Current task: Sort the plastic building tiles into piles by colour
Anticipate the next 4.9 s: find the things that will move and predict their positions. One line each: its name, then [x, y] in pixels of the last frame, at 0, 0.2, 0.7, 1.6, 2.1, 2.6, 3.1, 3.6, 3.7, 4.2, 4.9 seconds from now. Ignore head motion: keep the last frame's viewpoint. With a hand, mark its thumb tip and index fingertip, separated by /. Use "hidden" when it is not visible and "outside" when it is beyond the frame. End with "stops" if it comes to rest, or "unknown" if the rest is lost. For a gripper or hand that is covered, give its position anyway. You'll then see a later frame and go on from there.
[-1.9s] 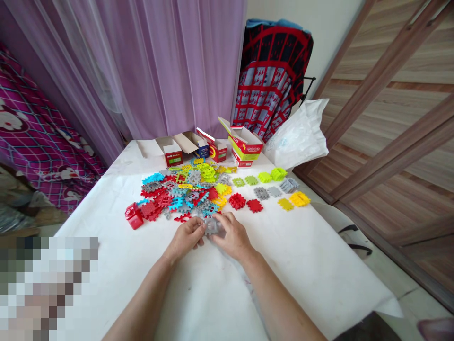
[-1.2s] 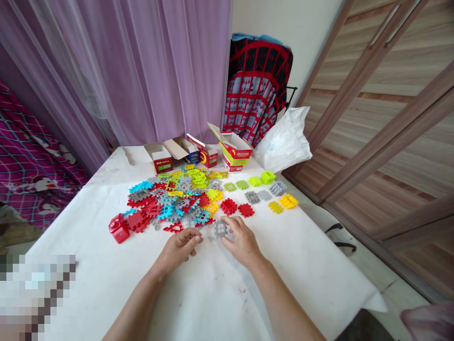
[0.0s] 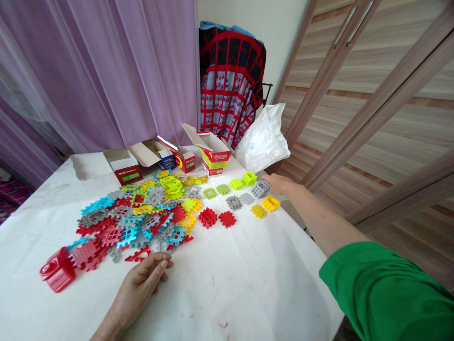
grey plastic tile: hidden hidden hidden [152, 256] [155, 257] [154, 259] [228, 203] [235, 201] [235, 202] [234, 202] [262, 186]
left hand: [169, 261]/[171, 260] [169, 261]/[171, 260] [156, 255]/[160, 260] [150, 250]/[151, 240] [157, 256]/[158, 251] [156, 258]/[155, 253] [158, 259]/[163, 253] stops
right hand: [271, 191]/[260, 180] [267, 189]/[257, 180] [189, 229]/[184, 225] [176, 227]/[175, 225] [170, 239]/[165, 236] [166, 264]/[157, 241] [229, 212]/[222, 196] [240, 207]/[229, 198] [240, 207]/[229, 199] [241, 207]/[231, 201] [267, 187]/[256, 178]

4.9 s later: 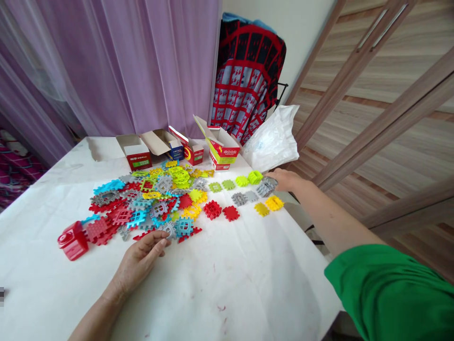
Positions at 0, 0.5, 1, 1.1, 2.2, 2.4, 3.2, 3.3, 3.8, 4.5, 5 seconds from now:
grey plastic tile: [168, 230] [168, 230] [168, 230] [168, 230] [167, 228] [169, 235] [171, 229] [170, 231] [178, 239] [268, 183] [265, 187]
left hand: [169, 241]/[170, 237] [169, 240]/[169, 237] [135, 227]/[138, 230] [129, 228]/[132, 230] [154, 235]/[156, 238] [157, 237]/[163, 232] [158, 239]/[161, 233] [157, 238]/[161, 234] [163, 246]/[169, 238] [162, 239]/[166, 233] [163, 238]/[166, 234]
right hand: [273, 187]/[263, 176] [274, 187]/[262, 178] [228, 199]/[219, 194] [198, 216]/[191, 211] [173, 229]/[171, 221] [182, 229]/[164, 217] [169, 245]/[178, 223] [170, 247]/[177, 225] [184, 244]/[172, 230] [275, 184]/[266, 177] [275, 185]/[265, 179]

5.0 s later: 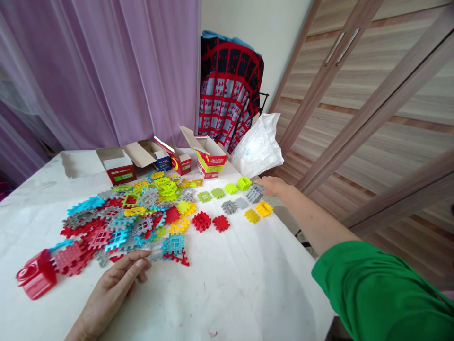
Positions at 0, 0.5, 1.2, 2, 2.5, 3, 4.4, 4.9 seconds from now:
blue lattice tile: [173, 243] [173, 243] [171, 245] [173, 253] [170, 260] [165, 265] [160, 266] [167, 279]
left hand: [145, 261]/[150, 255] [144, 261]/[150, 255] [122, 279]/[127, 273] [126, 280]/[130, 276] [154, 272]/[157, 268] [156, 273]/[157, 269] [151, 269]/[155, 253] [159, 274]/[163, 256]
right hand: [263, 191]/[254, 185] [246, 197]/[238, 188] [175, 257]/[172, 243] [184, 245]/[179, 237] [180, 251]/[177, 243] [174, 263]/[170, 259] [169, 276]/[167, 259] [173, 287]/[161, 263]

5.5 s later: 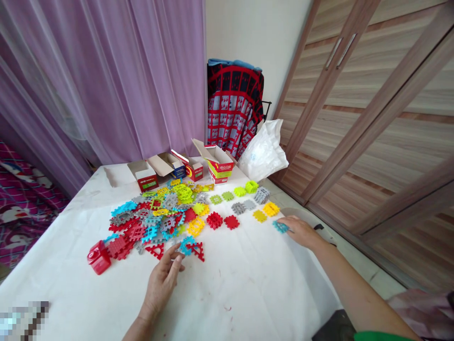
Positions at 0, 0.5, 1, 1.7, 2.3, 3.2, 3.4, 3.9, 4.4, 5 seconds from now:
bright blue plastic tile: [187, 245] [187, 245] [187, 245] [187, 245] [183, 242] [196, 260] [199, 262] [209, 260] [206, 262] [265, 232]
left hand: [181, 255]/[181, 245] [182, 256]/[180, 244] [181, 258]/[181, 248] [186, 250]/[186, 244] [183, 242]/[182, 248] [189, 260]/[188, 259] [195, 266]/[192, 263] [201, 269]/[198, 268] [186, 261]/[186, 259] [187, 262]/[187, 260]
right hand: [290, 229]/[276, 223] [281, 228]/[278, 224] [282, 225]/[280, 221] [241, 241]/[233, 239] [217, 244]/[209, 243] [201, 253]/[194, 245] [201, 255]/[195, 251] [219, 257]/[213, 252] [204, 275]/[207, 257] [278, 233]/[267, 221]

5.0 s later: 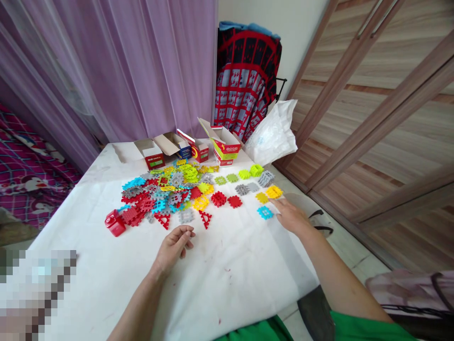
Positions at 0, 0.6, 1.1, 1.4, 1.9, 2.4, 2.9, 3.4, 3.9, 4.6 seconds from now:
right hand: [278, 214]/[268, 203] [270, 216]/[272, 212] [271, 213]/[271, 209] [271, 213]/[272, 209] [277, 217]/[275, 210] [270, 215]/[268, 213] [278, 215]/[270, 211] [276, 215]/[274, 211] [270, 213]/[272, 213] [268, 207]/[270, 208]

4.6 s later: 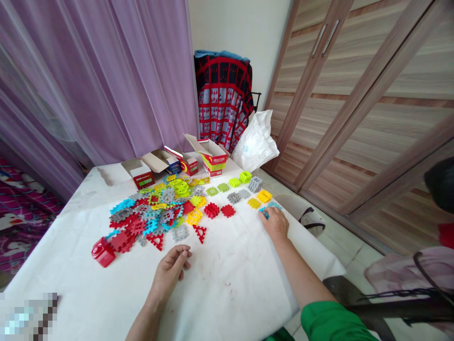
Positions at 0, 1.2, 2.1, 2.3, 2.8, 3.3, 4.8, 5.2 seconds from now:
grey plastic tile: [180, 232] [180, 232] [180, 232] [180, 234] [192, 244] [202, 251] [219, 245] [229, 227]
left hand: [188, 251]/[189, 249] [180, 249]/[181, 245] [185, 261]/[186, 248] [186, 250]/[181, 237] [192, 257]/[191, 249] [189, 265]/[194, 253] [191, 267]/[197, 258] [189, 264]/[193, 255]
right hand: [261, 211]/[264, 212] [264, 219]/[263, 223] [260, 229]/[260, 233] [259, 229]/[260, 233] [259, 230]/[260, 234] [246, 240]/[244, 239] [223, 256]/[222, 243] [232, 234]/[235, 225]

